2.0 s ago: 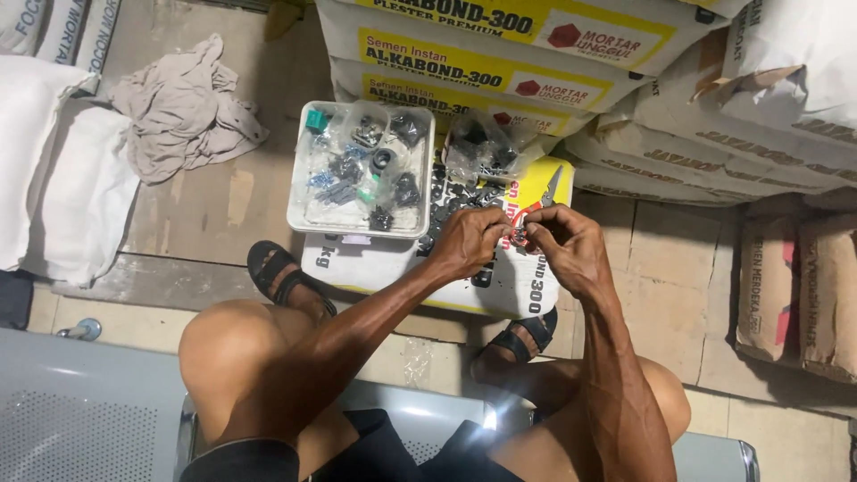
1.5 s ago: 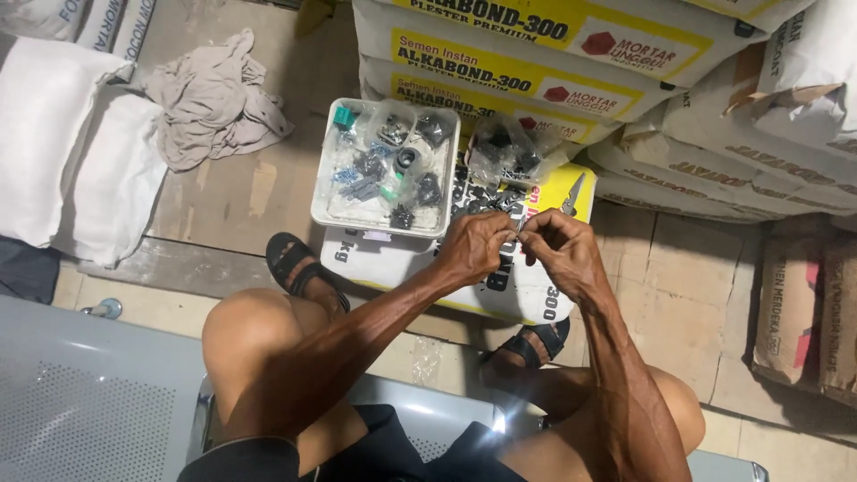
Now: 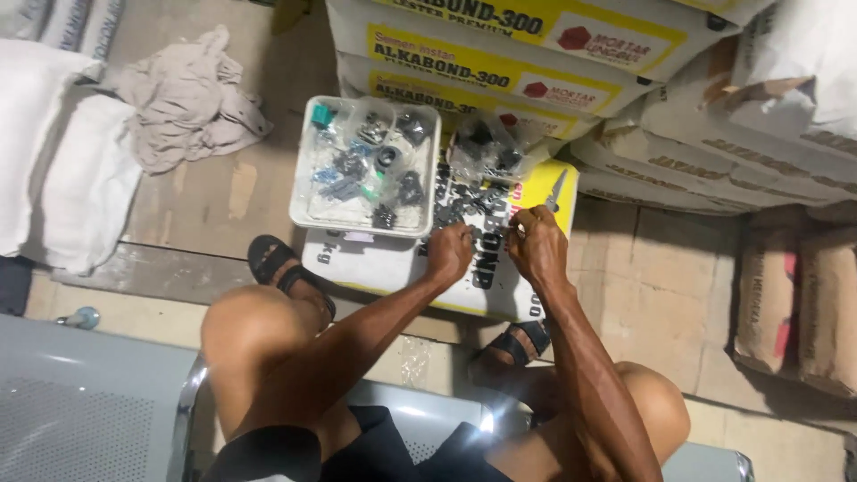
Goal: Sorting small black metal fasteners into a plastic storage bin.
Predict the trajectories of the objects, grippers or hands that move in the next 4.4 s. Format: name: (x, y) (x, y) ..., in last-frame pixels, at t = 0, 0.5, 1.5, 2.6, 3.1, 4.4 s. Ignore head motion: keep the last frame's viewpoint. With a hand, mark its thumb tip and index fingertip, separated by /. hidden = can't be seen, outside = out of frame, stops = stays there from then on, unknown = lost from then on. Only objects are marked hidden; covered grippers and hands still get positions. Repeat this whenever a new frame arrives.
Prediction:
left hand: (469, 237)/(473, 239) (470, 244)/(472, 247) (499, 230)/(505, 238) (500, 215)/(501, 218) (501, 207)/(494, 203) (470, 246)/(469, 242)
right hand: (512, 233)/(512, 228) (478, 215)/(487, 207) (530, 235)/(524, 222) (532, 225)/(536, 213) (524, 217)/(527, 206) (486, 223)/(488, 215)

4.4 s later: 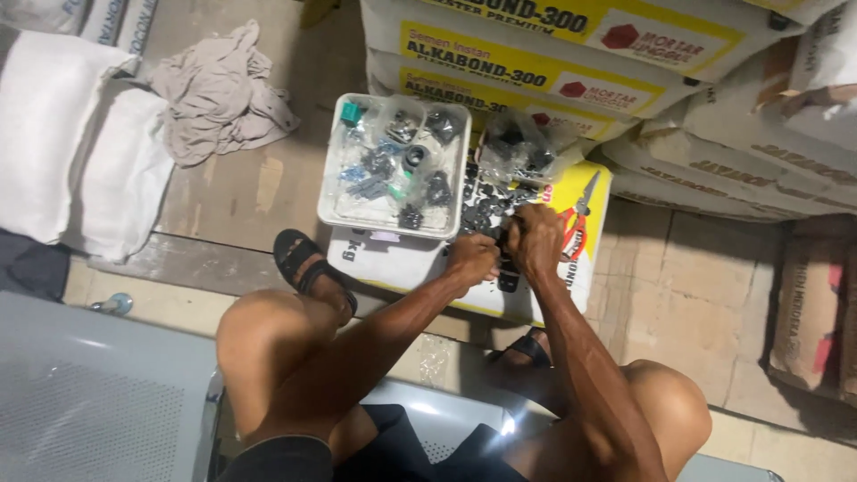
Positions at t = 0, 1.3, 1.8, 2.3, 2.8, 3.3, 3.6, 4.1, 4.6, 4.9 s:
left hand: (496, 250)/(495, 245) (533, 226)/(538, 232) (540, 223)/(534, 217) (493, 231)/(496, 233) (495, 251)/(498, 252) (485, 262)/(484, 266) (486, 252)/(486, 243) (489, 255)/(489, 252) (494, 255)/(495, 256) (501, 243)/(500, 234)
right hand: (514, 226)/(516, 218) (554, 239)/(554, 231) (544, 235)/(546, 220) (553, 267)/(555, 257) (525, 241)/(528, 234) (513, 245)/(512, 244) (515, 251)/(515, 243) (511, 242)/(509, 238) (518, 208)/(520, 206) (555, 210)/(555, 201)

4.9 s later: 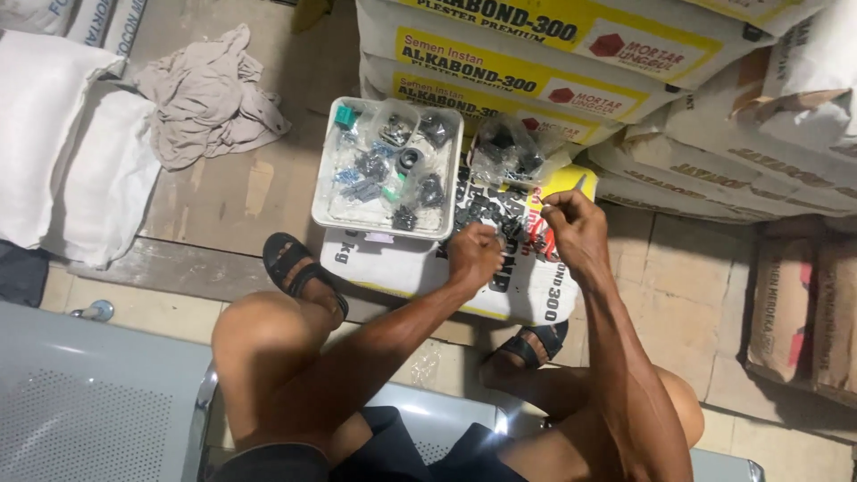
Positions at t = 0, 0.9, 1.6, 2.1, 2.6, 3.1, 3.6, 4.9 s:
small black metal fastener: hidden hidden hidden hidden hidden (516, 232) (517, 237) (508, 250)
left hand: (494, 243)/(493, 233) (490, 215)/(492, 212) (504, 216)/(514, 215) (486, 272)/(484, 273) (486, 271)/(482, 277) (510, 227)/(504, 211) (505, 224)/(506, 229) (503, 252)/(503, 253)
right hand: (547, 209)/(546, 201) (510, 238)/(500, 230) (515, 219)/(515, 209) (488, 216)/(486, 212) (510, 228)/(514, 214) (522, 242)/(521, 235) (525, 233)/(522, 225) (513, 263)/(510, 253)

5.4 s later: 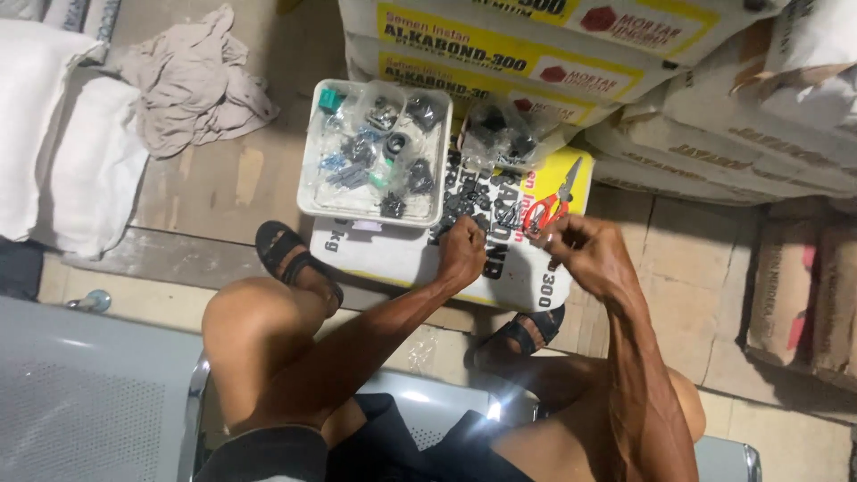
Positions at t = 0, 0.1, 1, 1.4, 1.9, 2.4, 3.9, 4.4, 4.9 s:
small black metal fastener: hidden hidden hidden hidden (516, 227) (501, 211) (517, 206) (523, 199) hidden
left hand: (477, 237)/(475, 239) (463, 233)/(456, 239) (454, 249)/(453, 241) (462, 245)/(457, 245) (482, 241)/(488, 243) (491, 201)/(489, 198) (499, 200)/(509, 195) (510, 198)/(523, 195) (473, 251)/(470, 251)
right hand: (549, 241)/(542, 239) (526, 226)/(526, 222) (507, 228)/(506, 229) (498, 236)/(496, 234) (517, 228)/(522, 232) (507, 229)/(512, 205) (519, 224)/(521, 192) (528, 200)/(530, 194) (485, 208)/(486, 202)

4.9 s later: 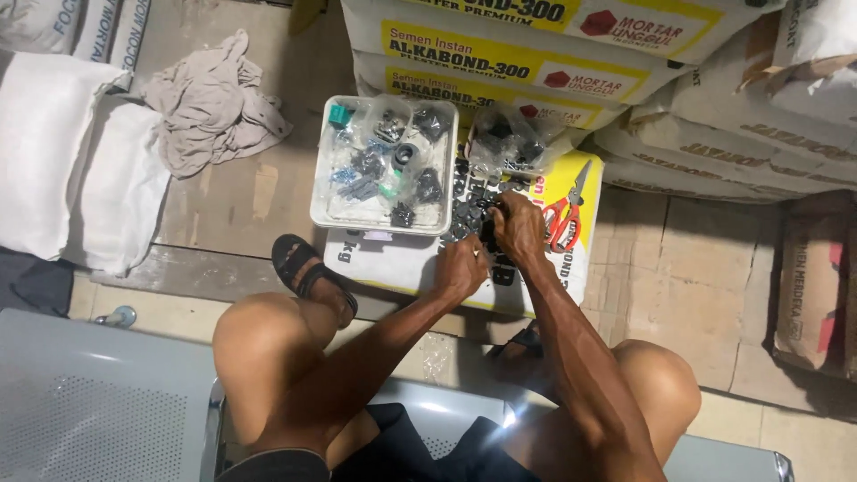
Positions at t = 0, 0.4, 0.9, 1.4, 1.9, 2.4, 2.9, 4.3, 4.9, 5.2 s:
small black metal fastener: hidden hidden hidden hidden hidden hidden (529, 223) (509, 237) (516, 229) hidden
left hand: (483, 255)/(480, 256) (486, 236)/(491, 230) (492, 238)/(492, 242) (495, 236)/(497, 236) (491, 237)/(496, 233) (495, 234)/(500, 234) (500, 234)/(501, 230) (496, 230)/(500, 225) (503, 232)/(517, 227) (489, 244)/(486, 242)
right hand: (495, 212)/(495, 206) (528, 231)/(521, 227) (516, 232)/(518, 230) (512, 229)/(521, 233) (515, 223)/(523, 222) (524, 217)/(523, 199) (526, 223)/(531, 216) (514, 238)/(505, 228) (516, 230)/(518, 224) (495, 204)/(499, 199)

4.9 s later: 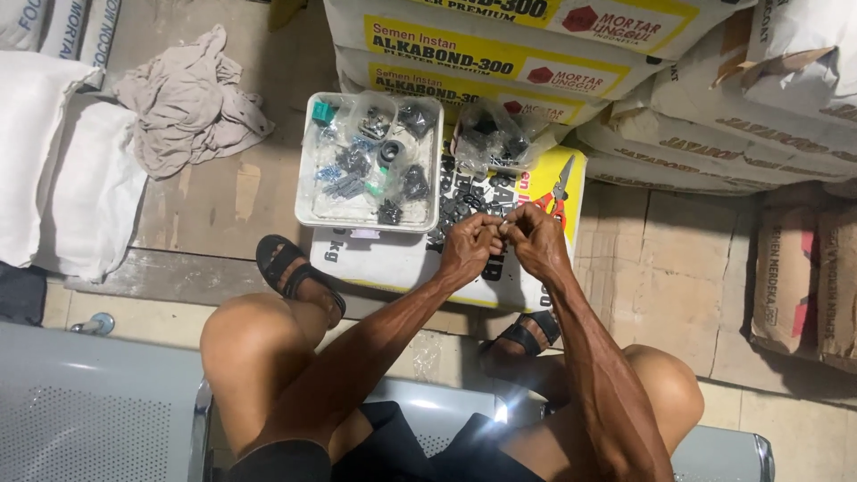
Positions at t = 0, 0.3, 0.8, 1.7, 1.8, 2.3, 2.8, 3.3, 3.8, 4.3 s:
left hand: (490, 229)/(504, 224) (476, 242)/(473, 239) (476, 244)/(476, 234) (489, 218)/(492, 217) (486, 210)/(488, 208) (484, 209)/(483, 205) (490, 219)/(494, 217) (481, 219)/(487, 219) (480, 253)/(479, 244) (478, 245)/(479, 245)
right hand: (502, 227)/(505, 221) (481, 202)/(485, 196) (506, 217)/(502, 212) (513, 228)/(505, 214) (509, 232)/(504, 222) (501, 226)/(497, 216) (496, 225)/(495, 217) (497, 204)/(499, 198) (510, 214)/(506, 213) (504, 240)/(504, 236)

